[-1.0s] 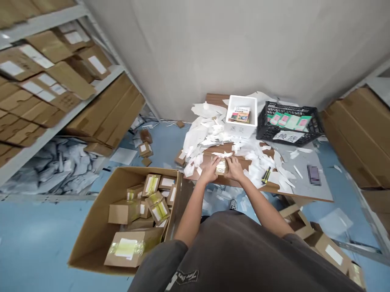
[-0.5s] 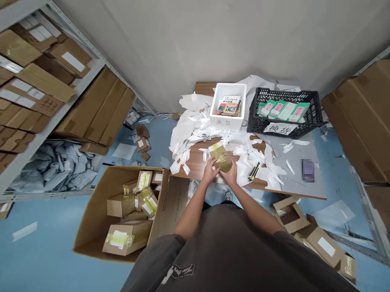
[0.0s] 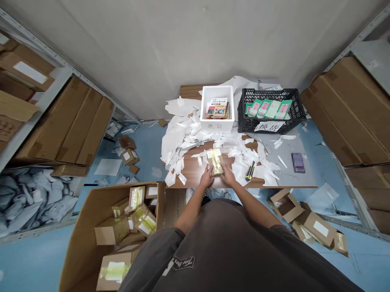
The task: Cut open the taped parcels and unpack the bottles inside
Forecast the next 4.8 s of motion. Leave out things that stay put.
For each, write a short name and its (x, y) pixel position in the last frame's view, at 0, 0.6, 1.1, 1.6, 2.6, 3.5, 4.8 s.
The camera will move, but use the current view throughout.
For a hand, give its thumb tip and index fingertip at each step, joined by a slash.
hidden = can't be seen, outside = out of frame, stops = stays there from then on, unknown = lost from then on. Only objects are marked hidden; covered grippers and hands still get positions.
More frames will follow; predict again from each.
yellow and black utility knife: (250, 170) (250, 170) (250, 170) (250, 170) (250, 170) (250, 169) (211, 155)
left hand: (215, 178)/(213, 165) (208, 158)/(204, 150) (209, 165)/(206, 155) (208, 172)/(206, 159) (209, 168)/(204, 156) (205, 174)/(200, 152) (209, 176)/(205, 154)
right hand: (222, 175)/(220, 163) (217, 154)/(218, 148) (217, 164)/(216, 156) (217, 170)/(215, 158) (216, 165)/(215, 155) (249, 175)/(252, 168) (208, 163)/(209, 155)

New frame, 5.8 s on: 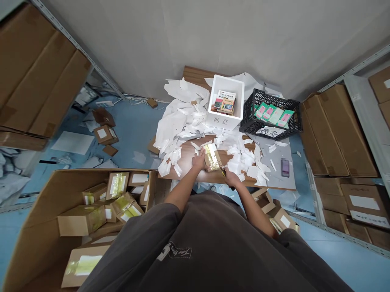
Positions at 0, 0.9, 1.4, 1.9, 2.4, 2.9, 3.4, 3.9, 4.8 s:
small taped cardboard parcel: (211, 157) (211, 165) (212, 166) (212, 165) (213, 167) (214, 166) (215, 165) (216, 166) (216, 163)
yellow and black utility knife: (224, 172) (231, 158) (231, 172) (233, 173) (237, 175) (231, 175) (229, 174) (231, 175) (229, 169)
left hand: (212, 170)/(206, 149) (216, 176)/(217, 168) (214, 176)/(217, 164) (219, 172)/(218, 165) (215, 169)/(217, 156) (215, 166)/(215, 157) (216, 165)/(215, 157) (218, 167)/(217, 159) (214, 163)/(208, 157)
right hand: (224, 177)/(223, 170) (223, 162)/(229, 156) (230, 171)/(228, 172) (230, 172)/(229, 174) (237, 175)/(235, 177) (229, 177)/(229, 173) (228, 177)/(228, 173) (231, 176)/(232, 172) (219, 168)/(225, 165)

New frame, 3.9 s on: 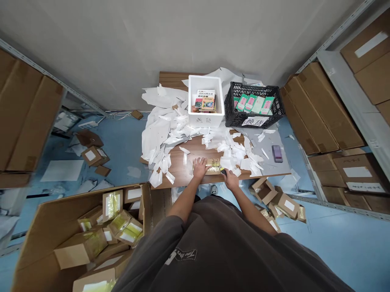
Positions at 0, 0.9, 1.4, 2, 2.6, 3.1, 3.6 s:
small taped cardboard parcel: (208, 166) (207, 163) (203, 163) (199, 167) stops
yellow and black utility knife: (223, 172) (218, 166) (215, 152) (216, 158) (215, 170) (220, 179) (218, 174)
left hand: (209, 167)/(207, 158) (205, 164)/(198, 159) (200, 178)/(204, 166) (204, 178)/(206, 170) (205, 178)/(204, 162) (206, 178)/(204, 163) (202, 172)/(200, 157)
right hand: (224, 173)/(225, 169) (211, 167)/(217, 163) (209, 153)/(213, 150) (212, 161)/(215, 159) (215, 172)/(218, 173) (213, 178)/(220, 181) (220, 173)/(220, 180)

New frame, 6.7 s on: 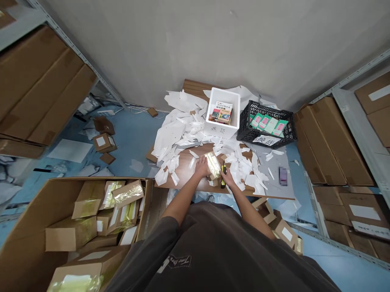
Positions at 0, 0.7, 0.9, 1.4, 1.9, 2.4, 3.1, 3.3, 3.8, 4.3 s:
small taped cardboard parcel: (213, 165) (211, 166) (210, 165) (213, 166) (211, 168) (211, 170) (213, 174) stops
yellow and black utility knife: hidden (214, 161) (214, 160) (220, 177) (231, 176) (227, 167) (228, 180) (228, 183) (232, 187) (228, 183)
left hand: (213, 174)/(207, 157) (212, 176)/(207, 158) (211, 176)/(207, 158) (211, 176)/(208, 157) (215, 177)/(205, 163) (217, 178)/(218, 171) (213, 185)/(217, 169) (213, 185)/(217, 170) (216, 180)/(215, 165) (215, 178)/(213, 169)

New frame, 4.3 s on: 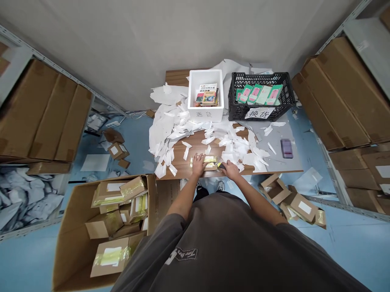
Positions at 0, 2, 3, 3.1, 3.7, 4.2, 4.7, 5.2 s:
yellow and black utility knife: (222, 166) (220, 156) hidden hidden (228, 165) (233, 169) (222, 169) (240, 162)
left hand: (208, 164)/(205, 155) (210, 171)/(209, 163) (209, 174)/(207, 158) (209, 175)/(207, 158) (209, 174)/(207, 159) (211, 172)/(209, 160) (208, 165)/(204, 155) (207, 164)/(203, 156)
right hand: (222, 169)/(221, 164) (216, 157)/(216, 160) unknown

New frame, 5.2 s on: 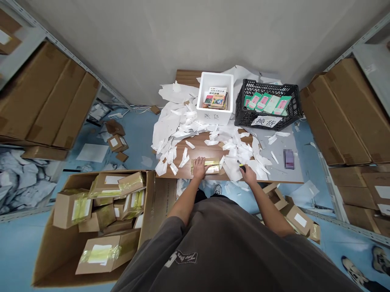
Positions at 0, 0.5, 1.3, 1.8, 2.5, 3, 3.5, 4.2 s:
small taped cardboard parcel: (207, 167) (205, 165) (202, 160) (188, 158) (192, 158) (192, 161) (188, 156) (181, 156)
left hand: (209, 166)/(206, 157) (208, 163)/(203, 156) (200, 164)/(195, 157) (181, 161)/(177, 155) (188, 160)/(189, 155) (188, 176)/(186, 159) (185, 171)/(184, 169) (178, 174)/(177, 171)
right hand: (238, 167)/(241, 166) (242, 162)/(243, 163) (206, 160)/(213, 154) (191, 154)/(198, 147) (199, 161)/(200, 164) (200, 162)/(202, 163) (185, 160)/(183, 153) (177, 151)/(174, 144)

